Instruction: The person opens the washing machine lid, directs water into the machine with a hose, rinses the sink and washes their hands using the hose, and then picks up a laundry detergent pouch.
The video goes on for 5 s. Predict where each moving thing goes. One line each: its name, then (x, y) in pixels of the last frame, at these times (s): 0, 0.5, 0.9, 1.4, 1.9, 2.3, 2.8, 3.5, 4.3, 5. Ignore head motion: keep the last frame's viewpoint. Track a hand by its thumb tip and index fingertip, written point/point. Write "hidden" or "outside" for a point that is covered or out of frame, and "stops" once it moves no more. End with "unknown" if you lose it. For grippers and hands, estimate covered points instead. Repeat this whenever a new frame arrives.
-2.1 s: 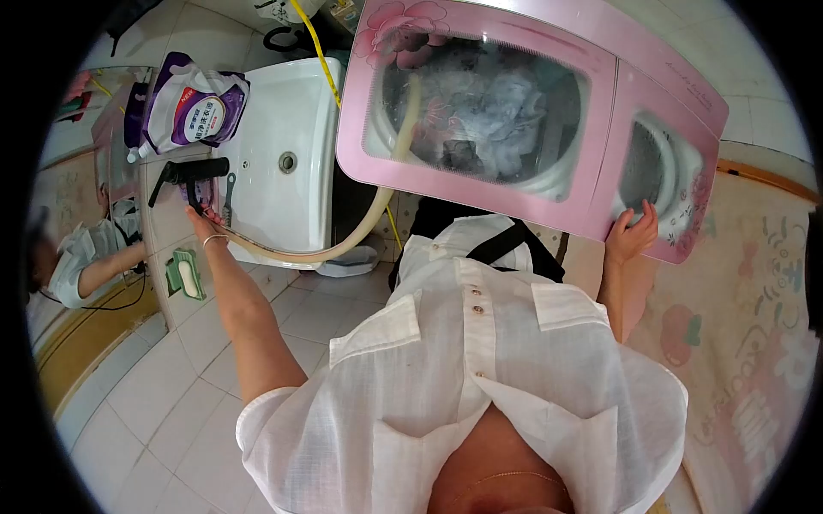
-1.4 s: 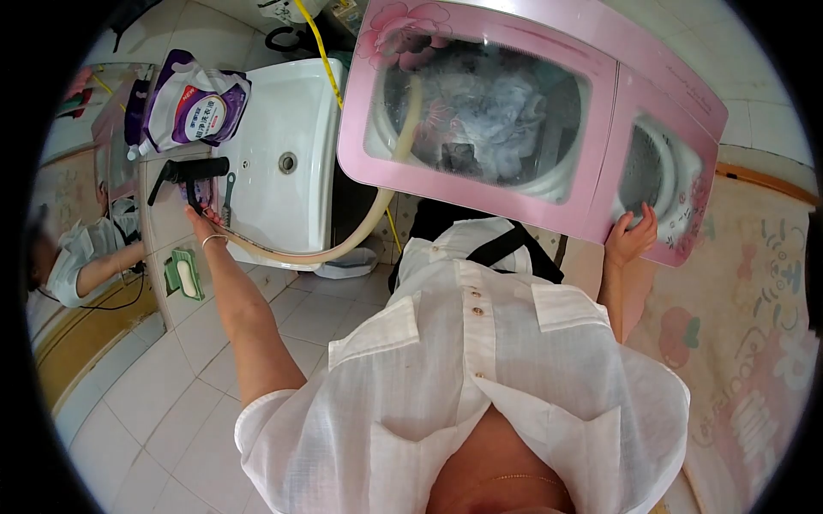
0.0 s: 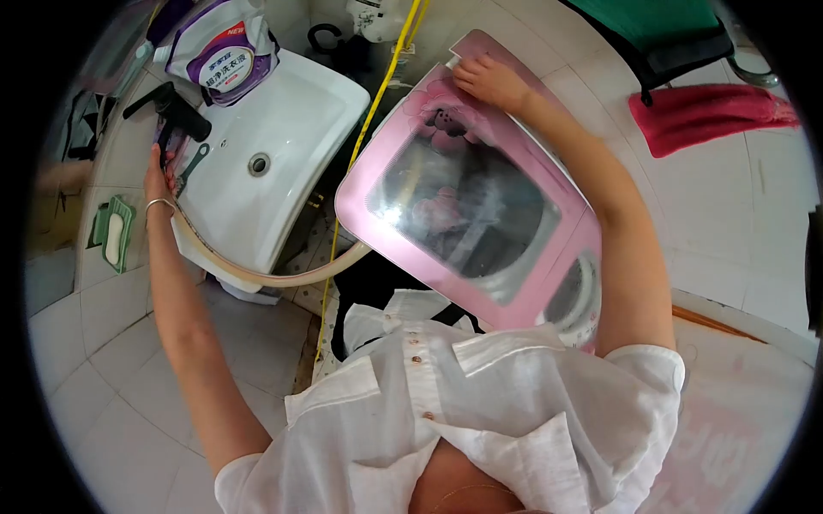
beige water hose: (302, 279) (298, 279) (298, 279) (302, 280) (301, 281) (297, 281) (296, 282) (294, 280) (289, 277) (282, 279)
large pink washer lid with window: (457, 206) (457, 206) (457, 206) (457, 206) (457, 206) (457, 206) (457, 206) (456, 201) (480, 190) (596, 200)
narrow pink control panel cover: (547, 103) (569, 136) stops
right hand: (471, 83)/(454, 76) (529, 135)/(535, 123) (530, 119)/(535, 114) (530, 111)/(535, 110) (519, 111)/(528, 105) (529, 110)/(530, 108) (532, 117)/(537, 112) (518, 172)/(544, 157) (517, 296)/(501, 275) (440, 192)/(422, 170)

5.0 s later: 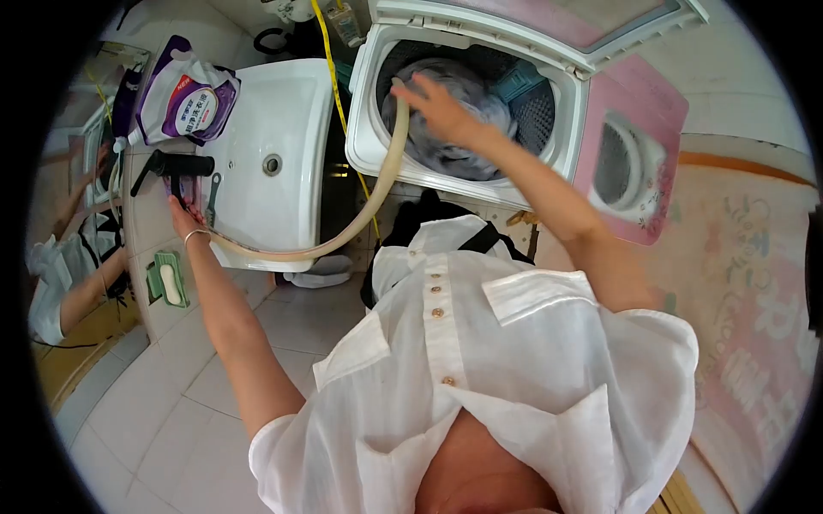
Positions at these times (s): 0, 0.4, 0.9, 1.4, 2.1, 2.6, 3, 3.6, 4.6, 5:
beige water hose: (328, 248) (332, 247) (341, 251) (339, 255) (343, 251) (345, 253) (340, 257) stops
right hand: (429, 107)/(399, 95) (444, 161)/(434, 145) (464, 181)/(455, 165) (456, 178)/(453, 165) (457, 189)/(456, 167) (457, 186)/(459, 164) (452, 184)/(454, 168) (450, 192)/(451, 168) stops

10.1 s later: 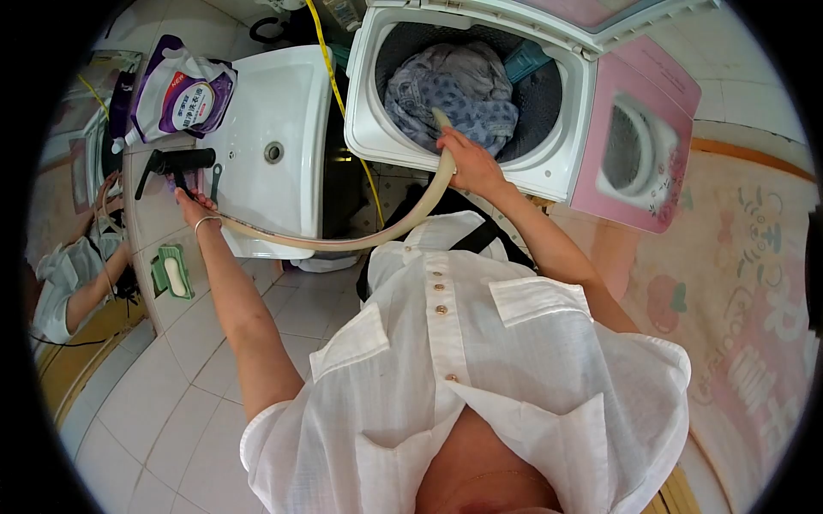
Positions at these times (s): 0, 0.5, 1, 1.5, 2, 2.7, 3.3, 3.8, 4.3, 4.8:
beige water hose: (338, 244) (335, 245) (331, 246) (335, 246) (335, 246) (337, 246) (346, 239) (351, 221) (341, 226) (343, 223)
right hand: (445, 172)/(443, 146) (444, 174)/(445, 148) (444, 172)/(445, 146) (444, 168)/(446, 143) (445, 170)/(445, 146) (445, 169)/(444, 144) (446, 172)/(449, 134) (462, 176)/(473, 128) (461, 148)/(467, 143) (459, 148)/(463, 141)

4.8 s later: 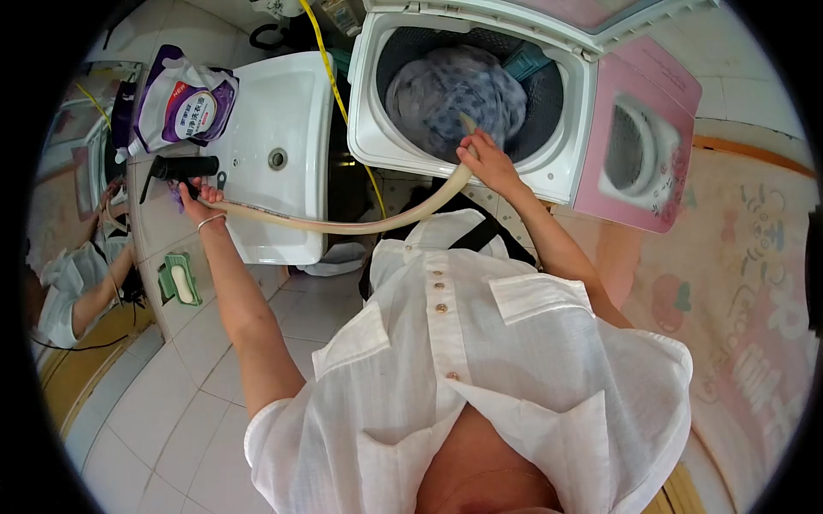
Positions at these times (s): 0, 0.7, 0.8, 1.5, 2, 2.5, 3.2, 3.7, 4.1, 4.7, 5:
beige water hose: (347, 229) (348, 236) (348, 237) (345, 239) (367, 227) (362, 229) (365, 230) (363, 233) (362, 236) stops
left hand: (179, 185)/(198, 183) (170, 212)/(200, 186) (170, 213)/(200, 186) (181, 216)/(218, 196) (182, 200)/(214, 196) stops
right hand: (461, 153)/(465, 145) (461, 149)/(464, 147) (461, 148)/(464, 146) (461, 149)/(464, 146) (468, 164)/(479, 140) (474, 186)/(479, 149) stops

